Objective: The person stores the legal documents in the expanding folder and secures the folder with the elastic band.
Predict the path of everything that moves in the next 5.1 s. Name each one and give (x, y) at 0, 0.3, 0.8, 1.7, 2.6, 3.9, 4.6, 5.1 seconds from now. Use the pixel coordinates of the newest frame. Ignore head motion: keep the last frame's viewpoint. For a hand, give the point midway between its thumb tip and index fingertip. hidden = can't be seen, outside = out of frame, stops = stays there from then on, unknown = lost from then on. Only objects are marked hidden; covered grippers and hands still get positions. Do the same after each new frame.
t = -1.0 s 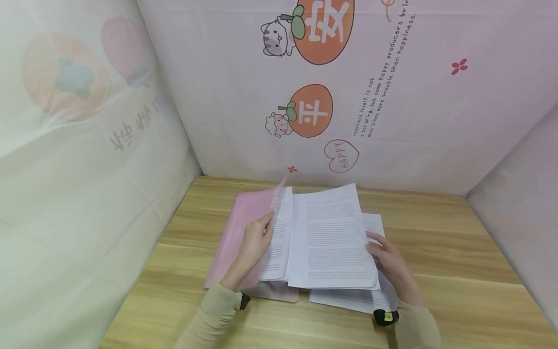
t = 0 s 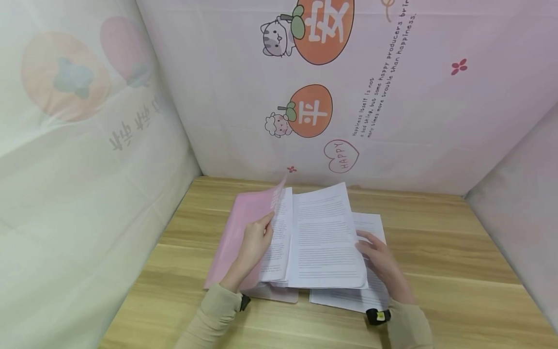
stack of printed documents: (320, 239) (318, 240) (315, 241) (313, 241) (306, 241) (302, 242) (298, 240) (297, 240)
right hand: (362, 237) (359, 238) (358, 240) (353, 240) (347, 241) (343, 242) (337, 240) (336, 239)

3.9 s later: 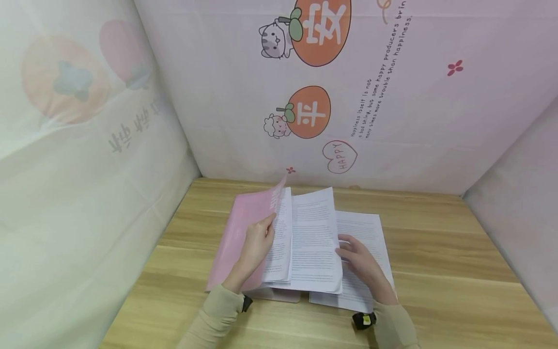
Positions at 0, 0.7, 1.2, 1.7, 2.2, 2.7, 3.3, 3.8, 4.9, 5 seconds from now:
stack of printed documents: (302, 242) (297, 241) (297, 240) (297, 240) (291, 241) (290, 243) (289, 243) (289, 240) (281, 241) (280, 241)
right hand: (342, 242) (336, 240) (335, 239) (337, 239) (329, 239) (331, 243) (329, 242) (329, 241) (320, 243) (318, 243)

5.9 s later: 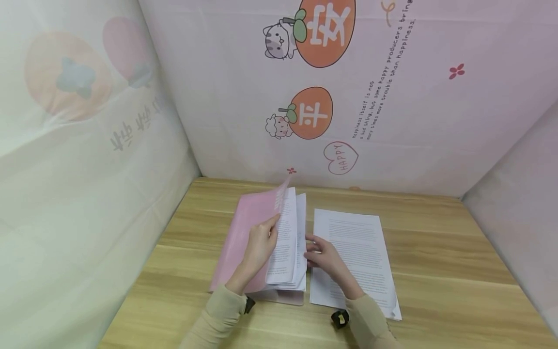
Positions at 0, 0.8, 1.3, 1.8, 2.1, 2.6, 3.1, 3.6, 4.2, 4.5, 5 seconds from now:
right hand: (310, 246) (301, 246) (299, 246) (303, 245) (313, 245) (333, 246) (354, 248) (370, 252) (386, 257) (385, 264) (388, 266)

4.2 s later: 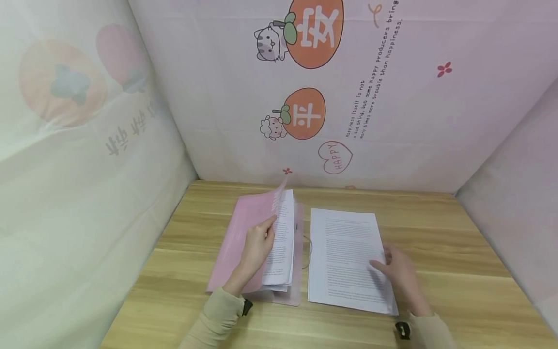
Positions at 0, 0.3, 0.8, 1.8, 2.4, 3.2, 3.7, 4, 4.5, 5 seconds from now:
stack of printed documents: (347, 258) (347, 258) (347, 258) (346, 261) (347, 259) (348, 261) (352, 256) (357, 250) (353, 244) (343, 243)
right hand: (381, 254) (380, 261) (383, 263) (386, 270) (387, 272) (393, 264) (395, 263) (398, 263) (395, 258) (383, 256)

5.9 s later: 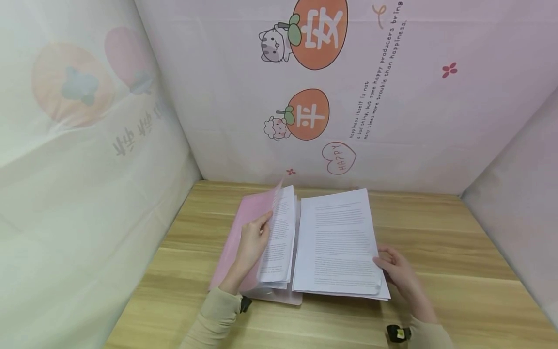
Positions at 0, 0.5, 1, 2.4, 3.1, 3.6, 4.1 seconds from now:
stack of printed documents: (337, 243) (338, 246) (336, 243) (321, 240) (320, 243) (316, 245) (314, 242)
right hand: (378, 254) (379, 257) (377, 254) (362, 248) (360, 252) (356, 250) (356, 247)

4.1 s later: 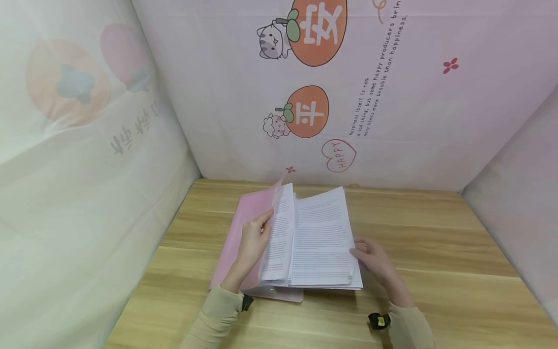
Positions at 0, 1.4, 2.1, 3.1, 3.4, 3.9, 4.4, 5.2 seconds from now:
stack of printed documents: (314, 240) (308, 240) (304, 244) (296, 242) (294, 244) (290, 244) stops
right hand: (356, 245) (347, 245) (345, 246) (337, 246) (335, 246) (329, 244) (327, 244) (328, 249)

